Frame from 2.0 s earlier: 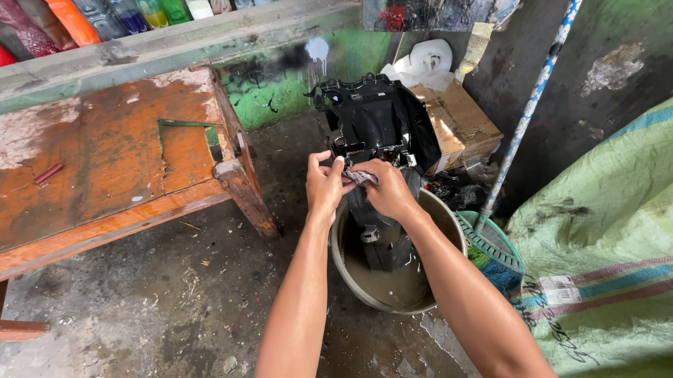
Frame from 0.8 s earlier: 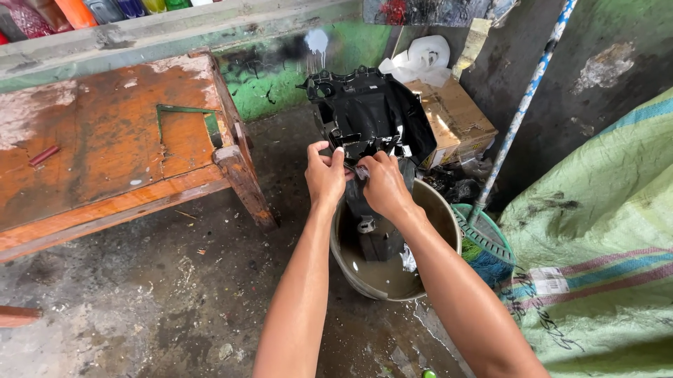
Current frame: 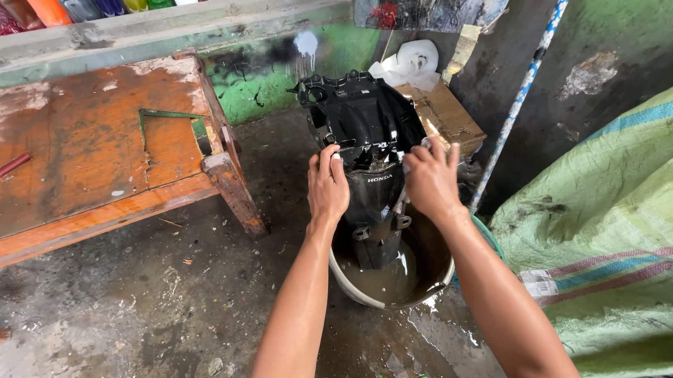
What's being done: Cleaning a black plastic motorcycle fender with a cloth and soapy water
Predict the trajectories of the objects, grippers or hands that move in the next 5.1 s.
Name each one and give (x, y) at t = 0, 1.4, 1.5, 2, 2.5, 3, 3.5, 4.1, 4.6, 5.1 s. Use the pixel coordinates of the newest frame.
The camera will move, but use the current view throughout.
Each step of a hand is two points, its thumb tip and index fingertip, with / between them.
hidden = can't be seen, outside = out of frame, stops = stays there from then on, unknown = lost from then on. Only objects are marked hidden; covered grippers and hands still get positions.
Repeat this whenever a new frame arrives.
wet grey-white cloth: (423, 147) (372, 203) (366, 198) (370, 206) (402, 217) (389, 207) (395, 196) (415, 195) (409, 196) (409, 194)
left hand: (336, 161)/(341, 148) (338, 160)/(336, 143) (339, 160)/(336, 143) (340, 163)/(335, 142) stops
right hand: (412, 174)/(406, 162) (373, 216)/(364, 204) (367, 208)/(356, 196) (371, 219)/(364, 209) (387, 238)/(388, 230) (387, 219)/(387, 207) (391, 207)/(395, 197) (413, 206)/(415, 192) (411, 204)/(412, 190) (413, 200)/(412, 186)

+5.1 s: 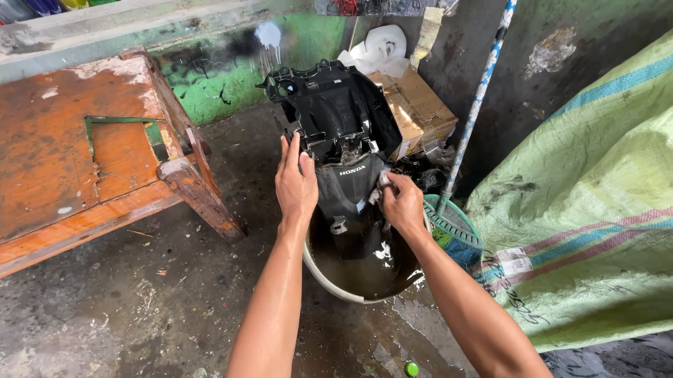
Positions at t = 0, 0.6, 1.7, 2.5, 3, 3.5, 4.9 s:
wet grey-white cloth: (383, 183) (386, 173) (383, 193) (391, 214) (389, 211) (386, 209) (369, 214)
left hand: (305, 157)/(297, 133) (308, 156)/(298, 132) (319, 175)/(307, 174) (350, 220)/(341, 209) (350, 222)/(343, 215) (352, 221)/(342, 214) (336, 231)/(343, 219)
right hand: (387, 189)/(385, 174) (390, 176)/(393, 158) (381, 197)/(374, 185) (384, 217)/(397, 210) (380, 210)/(394, 207) (382, 209)/(393, 206) (366, 220)/(371, 217)

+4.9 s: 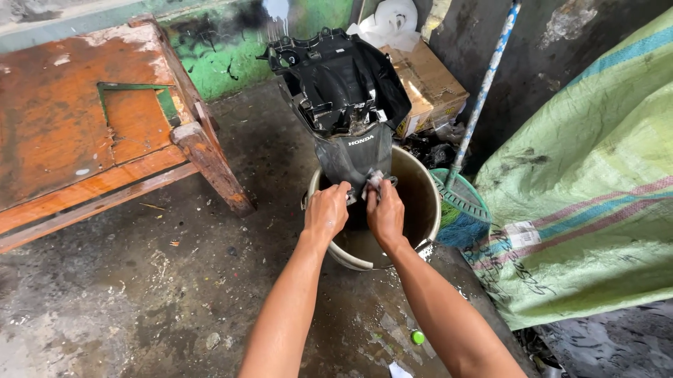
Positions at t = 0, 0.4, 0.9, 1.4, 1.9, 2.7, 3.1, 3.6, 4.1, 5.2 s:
wet grey-white cloth: (373, 183) (379, 217) (373, 193) (358, 188) (362, 210) (359, 211) (390, 205) (365, 238) (378, 214) (356, 213)
right hand: (370, 189)/(375, 186) (379, 221)/(382, 217) (374, 204)/(371, 190) (360, 200)/(357, 181) (362, 217)/(361, 211) (365, 221)/(363, 212) (387, 205)/(394, 202) (365, 232)/(374, 232) (380, 206)/(379, 205) (362, 220)/(361, 209)

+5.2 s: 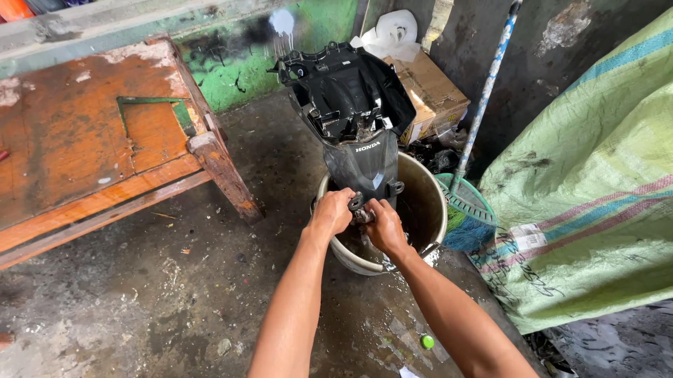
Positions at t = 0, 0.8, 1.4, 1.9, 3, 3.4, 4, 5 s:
wet grey-white cloth: (363, 215) (366, 199) (348, 186) (362, 200) (384, 175) (379, 196) (379, 221) hidden
left hand: (342, 207)/(354, 196) (342, 204)/(352, 195) (324, 186)/(333, 170) (325, 188)/(332, 182) (369, 212)/(375, 204) (365, 191)/(364, 184) (372, 227)/(374, 224) (364, 225)/(368, 224)
right hand: (368, 222)/(367, 211) (368, 207)/(375, 198) (351, 195)/(356, 187) (366, 205)/(371, 216) (393, 158)/(392, 163) (387, 185)/(387, 173) (374, 224)/(373, 219) (367, 265)/(367, 258)

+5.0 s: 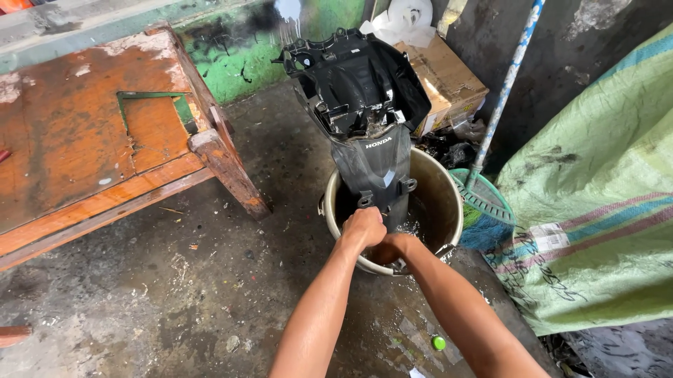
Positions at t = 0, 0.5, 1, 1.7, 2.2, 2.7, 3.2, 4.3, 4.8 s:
wet grey-white cloth: hidden hidden (376, 233) (380, 191) (378, 185) (359, 176) (378, 186) (386, 125) (402, 144)
left hand: (376, 227)/(380, 226) (376, 230)/(377, 236) (348, 189)/(355, 184) (359, 197)/(355, 189) (338, 186)/(342, 168) (337, 184)/(343, 162) (359, 195)/(353, 162) (365, 196)/(357, 161) (365, 195)/(358, 160)
right hand: (379, 266)/(378, 258) (380, 268)/(386, 261) (374, 224)/(376, 228) (380, 205)/(385, 193) (379, 198)/(381, 181) (366, 188)/(360, 180) (378, 199)/(380, 188) (382, 146)/(387, 124) (395, 160)/(403, 144)

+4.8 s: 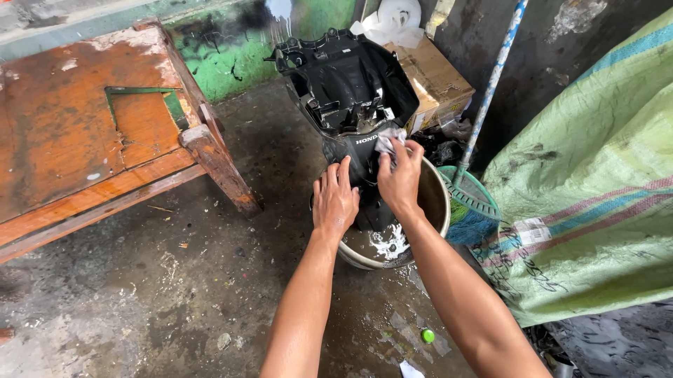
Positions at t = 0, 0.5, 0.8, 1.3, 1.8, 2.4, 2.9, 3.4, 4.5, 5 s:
wet grey-white cloth: (390, 141) (375, 156) (398, 136) (405, 167) (402, 191) (406, 180) (386, 200) (391, 210) (368, 163) (371, 180)
left hand: (355, 191)/(347, 157) (355, 192)/(346, 158) (355, 191)/(346, 157) (355, 192)/(348, 157) (355, 192)/(347, 158) (355, 192)/(347, 158) (355, 192)/(347, 158) (356, 192)/(348, 158) (354, 197)/(351, 163) (358, 201)/(352, 170)
right hand: (383, 157)/(391, 141) (381, 173)/(385, 170) (400, 138)/(404, 123) (402, 173)/(401, 171) (408, 192)/(401, 185) (409, 183)/(400, 174) (385, 208)/(390, 203) (389, 216)/(395, 217) (375, 160)/(374, 136) (378, 199)/(369, 182)

